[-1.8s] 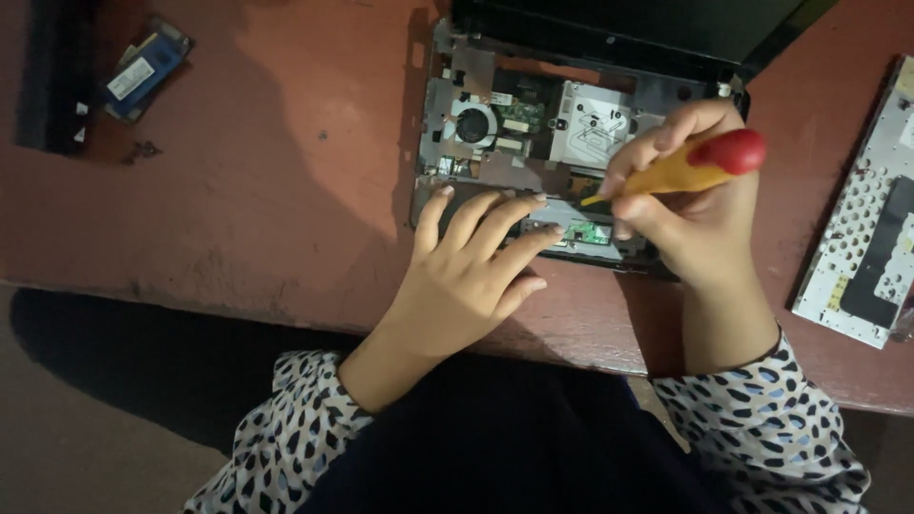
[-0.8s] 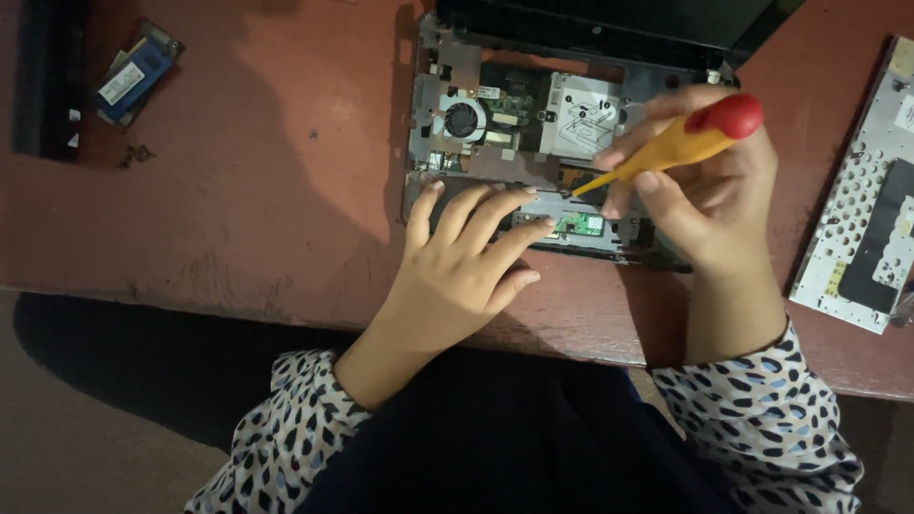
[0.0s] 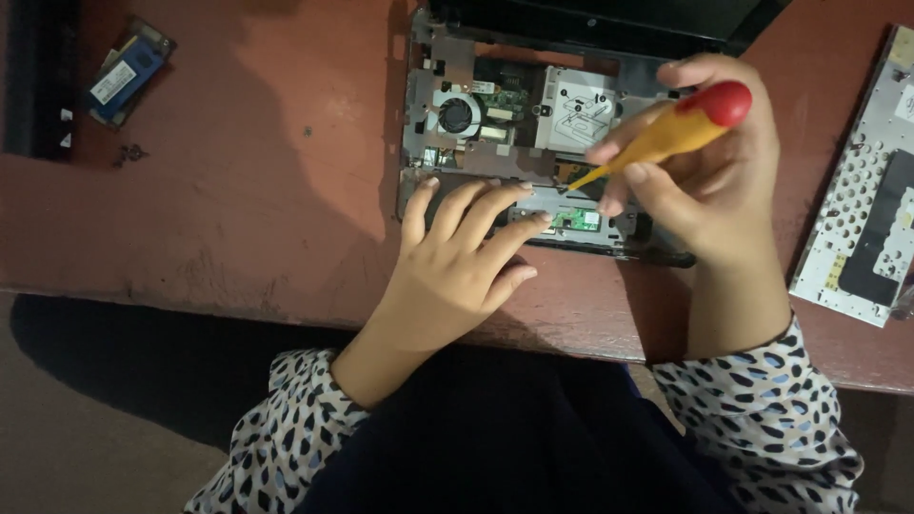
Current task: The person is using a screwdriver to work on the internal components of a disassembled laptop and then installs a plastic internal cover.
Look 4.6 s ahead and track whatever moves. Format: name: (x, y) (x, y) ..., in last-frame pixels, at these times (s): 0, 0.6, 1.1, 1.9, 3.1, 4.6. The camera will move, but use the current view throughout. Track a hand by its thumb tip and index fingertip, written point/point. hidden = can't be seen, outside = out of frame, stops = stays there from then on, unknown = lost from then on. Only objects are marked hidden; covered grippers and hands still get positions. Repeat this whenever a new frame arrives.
yellow screwdriver with red cap: (663, 140) (667, 139) (636, 144) (647, 145) (653, 153) (877, 169)
right hand: (624, 164)/(667, 87) (585, 152)/(666, 98) (589, 175)/(653, 102) (595, 179)/(660, 109) (585, 174)/(683, 99) outside

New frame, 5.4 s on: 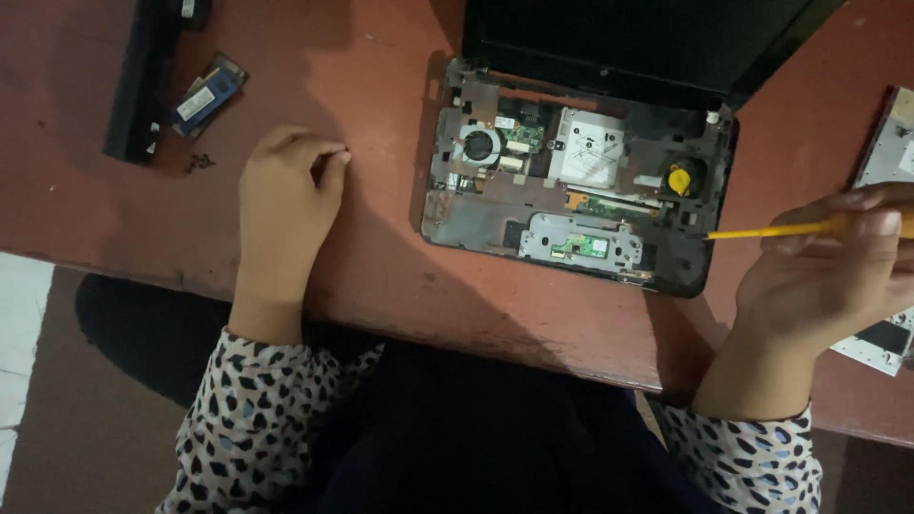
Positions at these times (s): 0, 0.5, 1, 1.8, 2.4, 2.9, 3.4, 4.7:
yellow screwdriver with red cap: (835, 227) (827, 240) (767, 440) (744, 443) (802, 265) (740, 222) (729, 216) (732, 199)
tiny dark screw: hidden hidden (533, 320) (529, 315) (579, 258) (610, 223) stops
left hand: (336, 157)/(339, 154) (386, 193)/(393, 193) (526, 317)/(532, 315) (526, 316)/(541, 310) (590, 297)/(604, 248) (581, 296)/(596, 246) stops
right hand: (880, 208)/(859, 212) (864, 256)/(863, 236) (766, 460)/(883, 438) (714, 398)/(699, 404) (774, 263)/(790, 237) (692, 218)/(728, 187) (666, 220)/(682, 205) (693, 214)/(757, 150)

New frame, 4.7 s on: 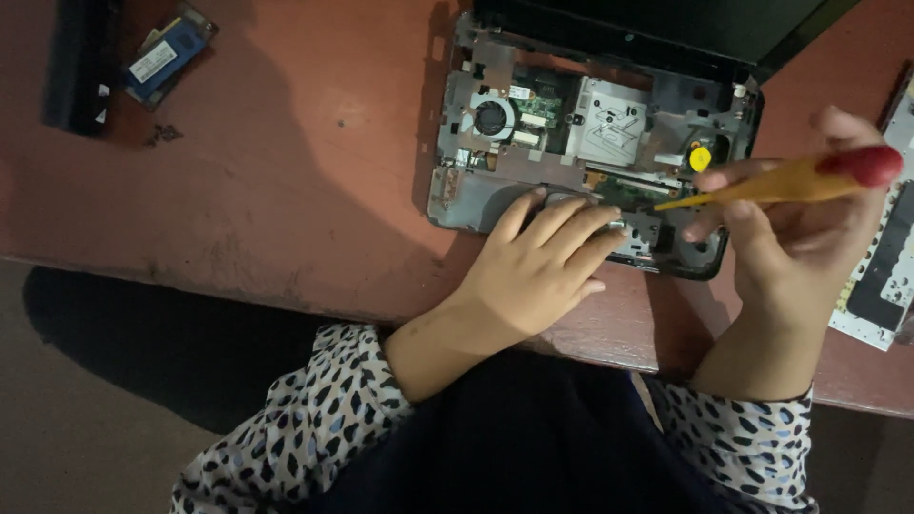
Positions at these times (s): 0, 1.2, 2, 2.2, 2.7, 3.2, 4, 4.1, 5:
yellow screwdriver with red cap: (780, 183) (780, 203) (788, 217) (782, 217) (783, 217) (783, 212) (773, 208) (769, 196) (760, 187)
right hand: (731, 198)/(815, 130) (708, 178)/(802, 158) (752, 201)/(807, 164) (738, 200)/(795, 166) (741, 196)/(799, 165) (749, 193)/(804, 151) (721, 206)/(788, 167) (739, 207)/(785, 157) (720, 200)/(789, 145)

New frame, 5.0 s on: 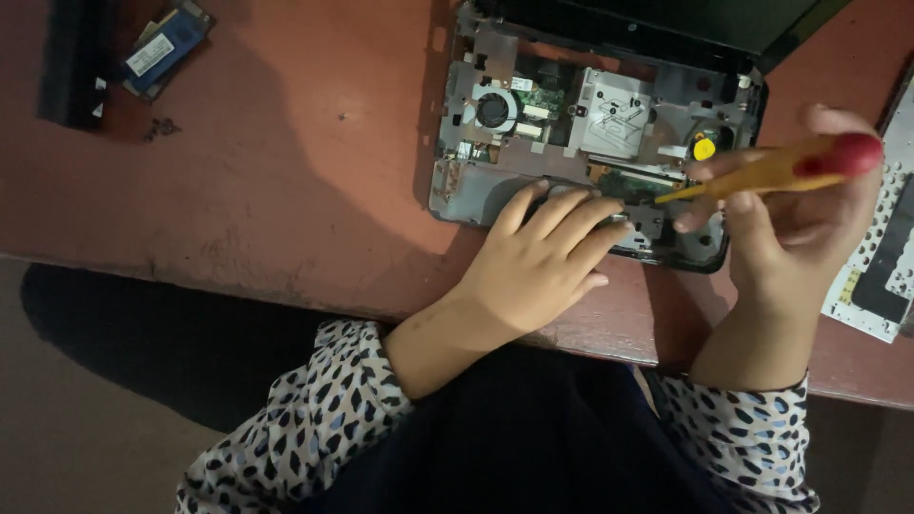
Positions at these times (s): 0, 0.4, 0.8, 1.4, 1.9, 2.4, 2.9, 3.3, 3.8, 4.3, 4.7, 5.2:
yellow screwdriver with red cap: (768, 173) (777, 188) (788, 173) (775, 176) (773, 196) (760, 182) (772, 179) (735, 187) (831, 213) (867, 244) (879, 251) (891, 257)
left hand: (600, 275)/(623, 227) (597, 274)/(623, 227) (600, 273)/(628, 225) (602, 274)/(629, 226) (601, 274)/(624, 227) (600, 277)/(627, 227) (600, 276)/(621, 229) (600, 276)/(618, 231) (602, 276)/(622, 235) (353, 128)/(341, 95) (336, 119)/(341, 109) (391, 160)/(398, 160)
right hand: (727, 187)/(798, 129) (702, 170)/(804, 136) (725, 175)/(829, 136) (731, 188)/(806, 141) (692, 176)/(791, 150) (706, 189)/(802, 147) (721, 186)/(817, 139) (683, 209)/(774, 165) (775, 200)/(883, 169) (847, 247)/(878, 207) (839, 245)/outside (884, 254)/outside

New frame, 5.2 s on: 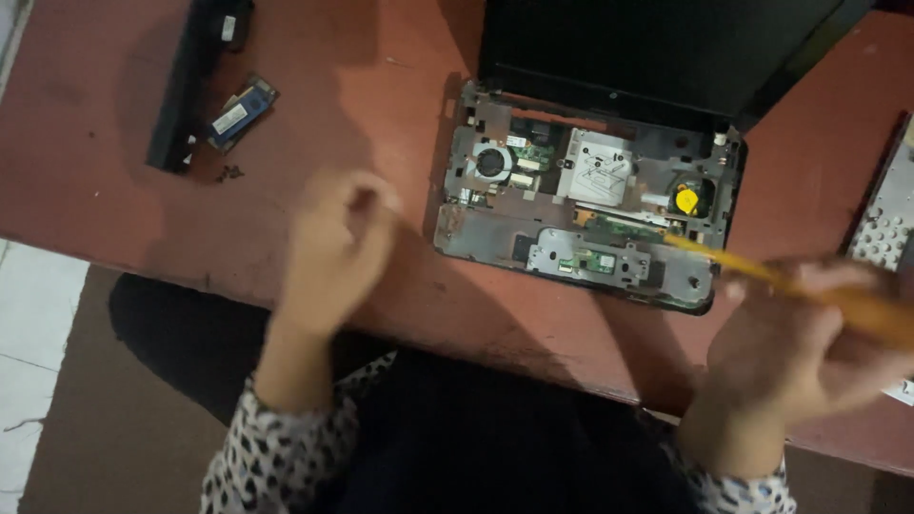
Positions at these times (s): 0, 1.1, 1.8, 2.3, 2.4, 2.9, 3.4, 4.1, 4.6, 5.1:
yellow screwdriver with red cap: (821, 297) (714, 466) (859, 319) (774, 283) (772, 281) (742, 274) (735, 272) (727, 260) stops
tiny dark screw: hidden (514, 342) (597, 288) (638, 261) stops
left hand: (388, 199)/(396, 199) (521, 343)/(512, 335) (603, 308)/(636, 272) (602, 302)/(625, 276) (602, 298)/(625, 275) (601, 302)/(625, 275) (600, 303)/(623, 275) (599, 310)/(623, 275) stops
right hand: (819, 295)/(864, 283) (749, 498)/(780, 481) (839, 327)/(874, 288) (723, 280)/(735, 254) (723, 281)/(759, 251) (688, 271)/(701, 252) (678, 277)/(732, 242) (700, 269)/(774, 217) (675, 253)/(753, 215) (672, 253)/(752, 223)

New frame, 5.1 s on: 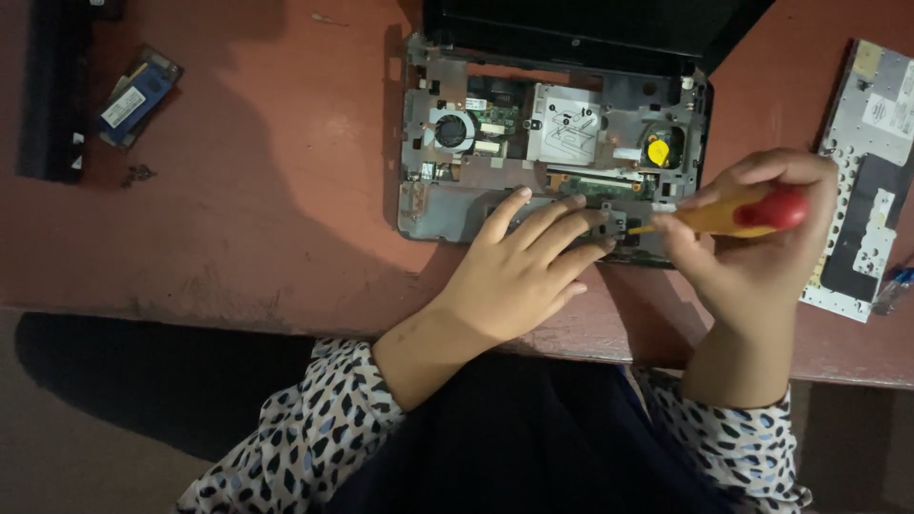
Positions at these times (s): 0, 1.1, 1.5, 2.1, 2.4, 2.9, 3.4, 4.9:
yellow screwdriver with red cap: (720, 217) (718, 214) (714, 224) (730, 234) (716, 240) (735, 239) (740, 237) (742, 232)
left hand: (580, 281)/(602, 244) (579, 283)/(605, 243) (555, 258)/(550, 174) (526, 246)/(501, 179) stops
right hand: (657, 217)/(741, 177) (668, 228)/(749, 184) (658, 233)/(759, 193) (695, 247)/(777, 197) (648, 240)/(757, 202) (695, 252)/(758, 202) (676, 223)/(774, 202) (679, 219)/(777, 173)

